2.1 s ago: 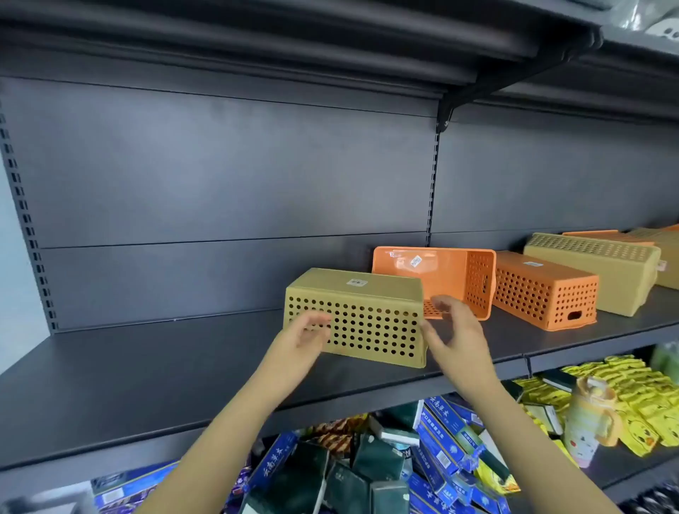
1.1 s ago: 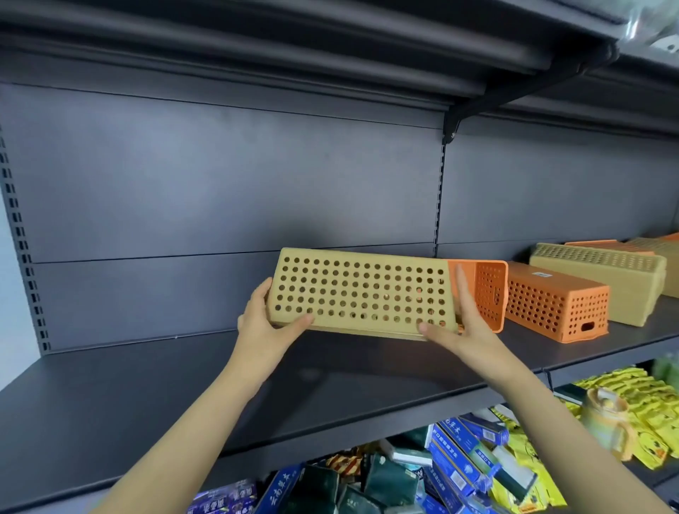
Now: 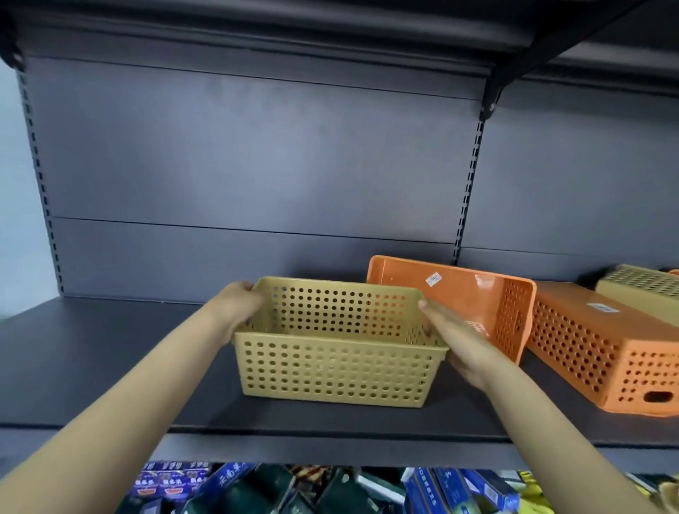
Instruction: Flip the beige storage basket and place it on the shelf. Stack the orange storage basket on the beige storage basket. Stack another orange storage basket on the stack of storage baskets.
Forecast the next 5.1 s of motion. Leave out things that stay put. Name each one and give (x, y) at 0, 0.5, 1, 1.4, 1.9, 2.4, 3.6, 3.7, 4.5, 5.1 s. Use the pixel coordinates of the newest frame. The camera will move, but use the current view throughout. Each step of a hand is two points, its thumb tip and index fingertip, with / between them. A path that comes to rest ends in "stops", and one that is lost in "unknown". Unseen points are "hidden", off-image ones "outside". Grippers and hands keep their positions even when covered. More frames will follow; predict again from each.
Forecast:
beige perforated storage basket: (339, 344) (358, 340) (359, 338) (357, 338) (315, 344) (310, 344) (297, 365) (297, 365) (373, 355) (453, 349)
orange perforated storage basket: (456, 304) (456, 304) (464, 313) (461, 313) (464, 286) (490, 232) (311, 280) (312, 288) (377, 301) (468, 304)
left hand: (263, 292)/(269, 295) (402, 345)/(359, 356) (399, 349)/(348, 345) (394, 332)/(346, 344) (350, 337)/(302, 344) (347, 348)/(327, 336) (237, 275)/(242, 247) (240, 283)/(246, 258) (324, 335)/(295, 291) (460, 341)/(403, 293)
right hand: (415, 300)/(420, 297) (486, 300)/(491, 297) (504, 331)/(523, 317) (517, 328)/(512, 330) (541, 280)/(532, 288) (593, 235)/(579, 232) (430, 241)/(410, 252) (427, 251)/(410, 269) (454, 328)/(478, 304) (623, 338)/outside

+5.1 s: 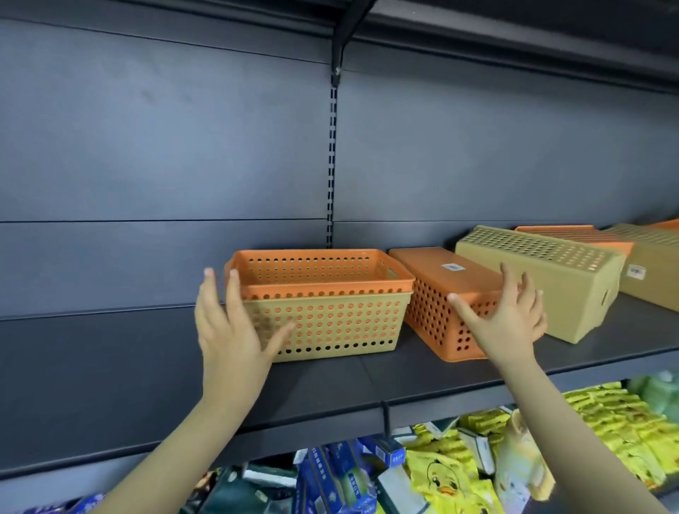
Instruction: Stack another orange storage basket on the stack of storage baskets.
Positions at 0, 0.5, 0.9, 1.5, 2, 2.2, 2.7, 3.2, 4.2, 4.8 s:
orange perforated storage basket: (320, 274) (320, 274) (320, 274) (320, 274) (320, 274) (320, 274) (320, 274) (320, 274) (320, 274) (327, 291)
orange perforated storage basket: (451, 300) (468, 303) (498, 300) (490, 223) (418, 209) (377, 196) (323, 199) (285, 212) (309, 247) (331, 263)
left hand: (295, 319)/(234, 275) (466, 336)/(426, 299) (500, 358)/(454, 277) (473, 214)/(437, 159) (304, 156)/(278, 199) (252, 152)/(237, 204) (181, 176)/(194, 234) (192, 209)/(177, 238) (238, 255)/(225, 240) (278, 305)/(246, 253)
right hand: (448, 293)/(501, 264) (506, 293)/(531, 281) (545, 301)/(544, 266) (553, 188)/(573, 130) (400, 181)/(438, 88) (421, 226)/(472, 146) (411, 213)/(430, 175) (379, 190)/(385, 183) (361, 248)/(369, 239) (383, 287)/(416, 253)

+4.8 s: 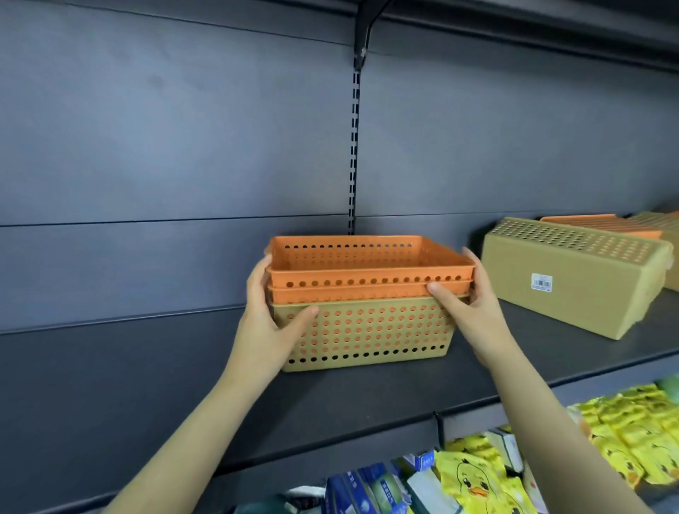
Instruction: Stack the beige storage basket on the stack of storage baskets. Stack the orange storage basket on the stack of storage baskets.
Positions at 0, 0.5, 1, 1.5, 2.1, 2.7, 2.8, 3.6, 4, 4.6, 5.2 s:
beige perforated storage basket: (366, 333) (450, 315) (468, 307) (463, 303) (460, 311) (461, 315) (462, 315) (470, 316) (472, 315) (503, 302) (503, 302)
orange perforated storage basket: (368, 293) (478, 281) (504, 275) (491, 271) (481, 277) (474, 280) (474, 281) (475, 280) (473, 280) (500, 271) (500, 271)
orange perforated storage basket: (368, 262) (456, 255) (478, 251) (470, 247) (464, 251) (462, 264) (462, 265) (469, 266) (469, 266) (499, 259) (499, 259)
beige perforated storage basket: (575, 276) (575, 276) (568, 272) (567, 271) (553, 190) (448, 206) (451, 205) (457, 239) (462, 239) (497, 239) (497, 239)
orange perforated storage basket: (603, 226) (603, 226) (603, 226) (603, 226) (603, 226) (603, 226) (603, 226) (603, 226) (603, 226) (603, 226) (616, 248)
left hand: (318, 310)/(280, 254) (433, 306)/(381, 268) (475, 303)/(425, 270) (463, 300)/(425, 275) (450, 305)/(420, 278) (431, 306)/(415, 286) (432, 306)/(416, 287) (430, 307)/(415, 288) (432, 308)/(402, 302) (587, 311)/(570, 299) (625, 249)/(584, 233)
right hand: (429, 286)/(457, 248) (565, 256)/(585, 235) (643, 249)/(660, 246) (629, 254)/(663, 254) (648, 230)/outside (558, 229)/(566, 184) (570, 228)/(564, 182) (549, 269)/(538, 244) (540, 278)/(532, 259) (627, 265)/(623, 251) (657, 254)/(657, 237)

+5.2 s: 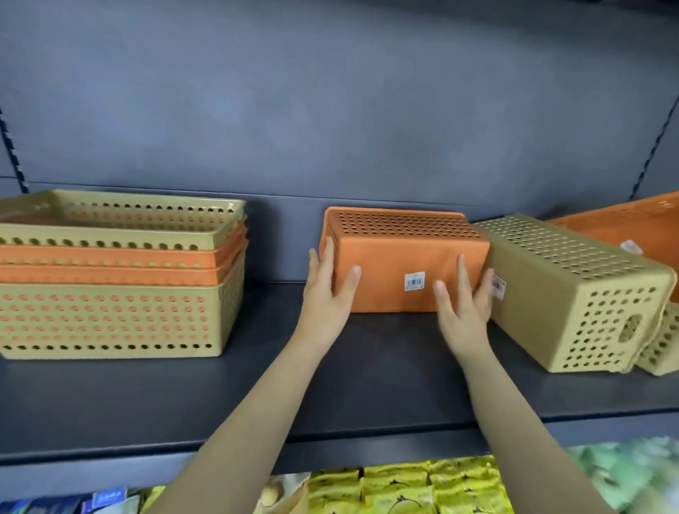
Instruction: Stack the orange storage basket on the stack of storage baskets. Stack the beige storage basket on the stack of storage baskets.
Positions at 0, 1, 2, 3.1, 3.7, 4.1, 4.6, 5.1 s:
beige perforated storage basket: (119, 318) (119, 318) (119, 318) (119, 318) (119, 318) (110, 321) (233, 323) (333, 322)
orange perforated storage basket: (119, 274) (119, 274) (119, 274) (119, 274) (119, 274) (100, 276) (225, 279) (332, 281)
orange perforated storage basket: (119, 256) (119, 256) (119, 256) (119, 256) (119, 256) (102, 258) (228, 261) (327, 263)
beige perforated storage basket: (122, 220) (122, 220) (122, 220) (122, 220) (122, 220) (105, 238) (232, 242) (324, 244)
orange perforated storage basket: (403, 261) (399, 259) (400, 254) (79, 172) (50, 199) (61, 200) (213, 208) (329, 217)
left hand: (360, 263)/(328, 233) (336, 275)/(323, 277) (327, 237)/(302, 204) outside outside outside (147, 227)/(124, 192) (272, 257)/(211, 229)
right hand: (440, 276)/(466, 250) (464, 276)/(496, 258) (462, 266)/(473, 258) (139, 173)/(236, 136) (137, 221)/(200, 191) (150, 235)/(203, 196) (311, 229)/(336, 203) (452, 229)/(468, 192)

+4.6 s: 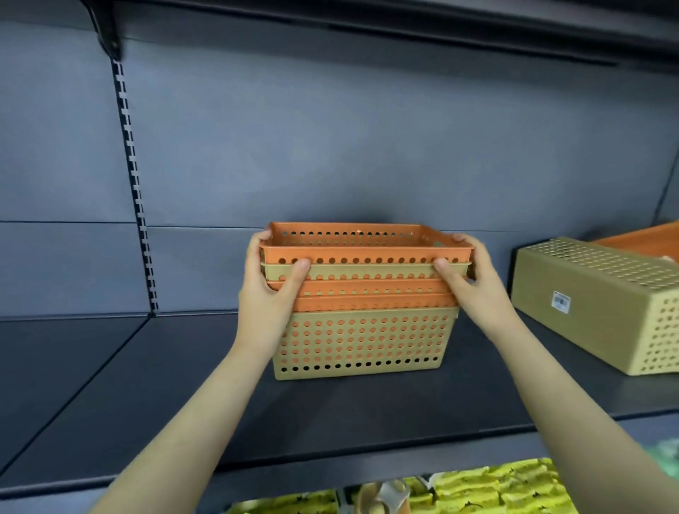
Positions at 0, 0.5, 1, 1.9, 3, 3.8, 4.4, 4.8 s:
beige perforated storage basket: (363, 341) (442, 336) stops
orange perforated storage basket: (366, 302) (455, 297) stops
orange perforated storage basket: (366, 287) (452, 283) stops
beige perforated storage basket: (366, 271) (451, 268) stops
orange perforated storage basket: (365, 244) (452, 247) stops
beige perforated storage basket: (599, 303) (599, 303) (548, 305) (507, 309) (517, 251) (478, 207) (437, 190) (416, 214)
left hand: (306, 261)/(281, 234) (405, 282)/(348, 261) (648, 333)/(587, 286) (644, 286)/(567, 291) (622, 188)/(596, 209) (497, 104)/(461, 151) (489, 157)/(399, 112) (390, 142)/(387, 173)
right hand: (434, 257)/(446, 235) (542, 253)/(543, 222) outside outside/(663, 306) outside outside/(671, 159) (575, 142)/(575, 157) (522, 183)/(540, 183)

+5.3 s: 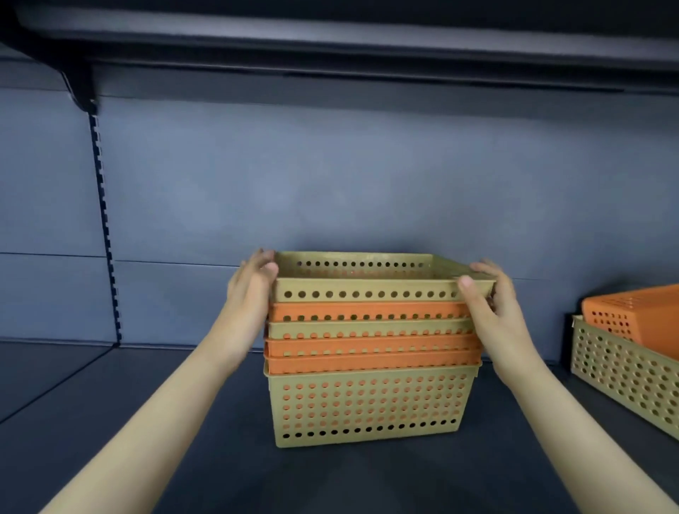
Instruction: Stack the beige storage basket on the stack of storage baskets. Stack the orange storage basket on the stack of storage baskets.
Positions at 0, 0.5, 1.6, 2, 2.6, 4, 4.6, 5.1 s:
orange perforated storage basket: (639, 316) (639, 316) outside outside outside (372, 235) (382, 260) (383, 264)
left hand: (268, 256)/(288, 251) (273, 254)/(275, 251) outside/(636, 299) outside/(652, 327) outside/(644, 278) (300, 232)/(279, 200) (284, 262)/(280, 242) (287, 290)/(283, 260)
right hand: (460, 277)/(466, 260) (441, 304)/(468, 263) outside outside outside (442, 244)/(445, 233) (453, 260)/(487, 233) (454, 279)/(470, 253)

